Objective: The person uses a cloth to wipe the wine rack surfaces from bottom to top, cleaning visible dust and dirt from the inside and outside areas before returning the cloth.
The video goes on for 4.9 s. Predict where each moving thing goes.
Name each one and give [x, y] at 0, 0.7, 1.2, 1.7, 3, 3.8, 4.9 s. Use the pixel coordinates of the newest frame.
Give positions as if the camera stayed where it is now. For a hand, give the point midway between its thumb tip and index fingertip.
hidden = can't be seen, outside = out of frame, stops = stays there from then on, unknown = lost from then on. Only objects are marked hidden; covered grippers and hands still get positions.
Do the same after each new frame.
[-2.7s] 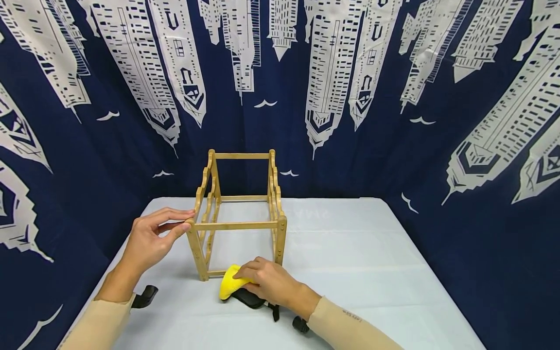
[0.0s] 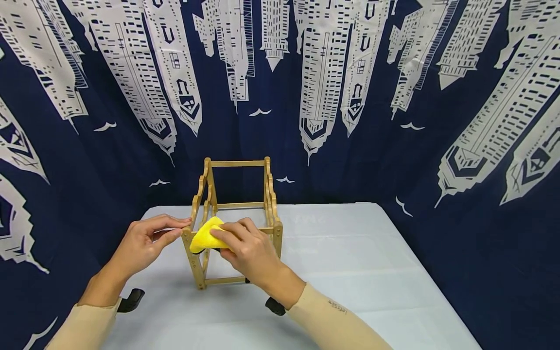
yellow cloth with black trim: [209, 237] [231, 235] [201, 237] [240, 241] [279, 286] [285, 239] [378, 253]
right hand: [221, 241] [241, 237] [207, 242] [247, 243] [282, 284] [295, 236] [385, 242]

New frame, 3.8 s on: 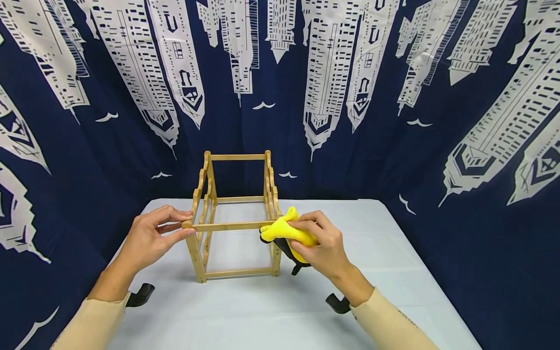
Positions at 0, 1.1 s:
yellow cloth with black trim: [288, 235] [380, 250]
right hand: [298, 233] [387, 240]

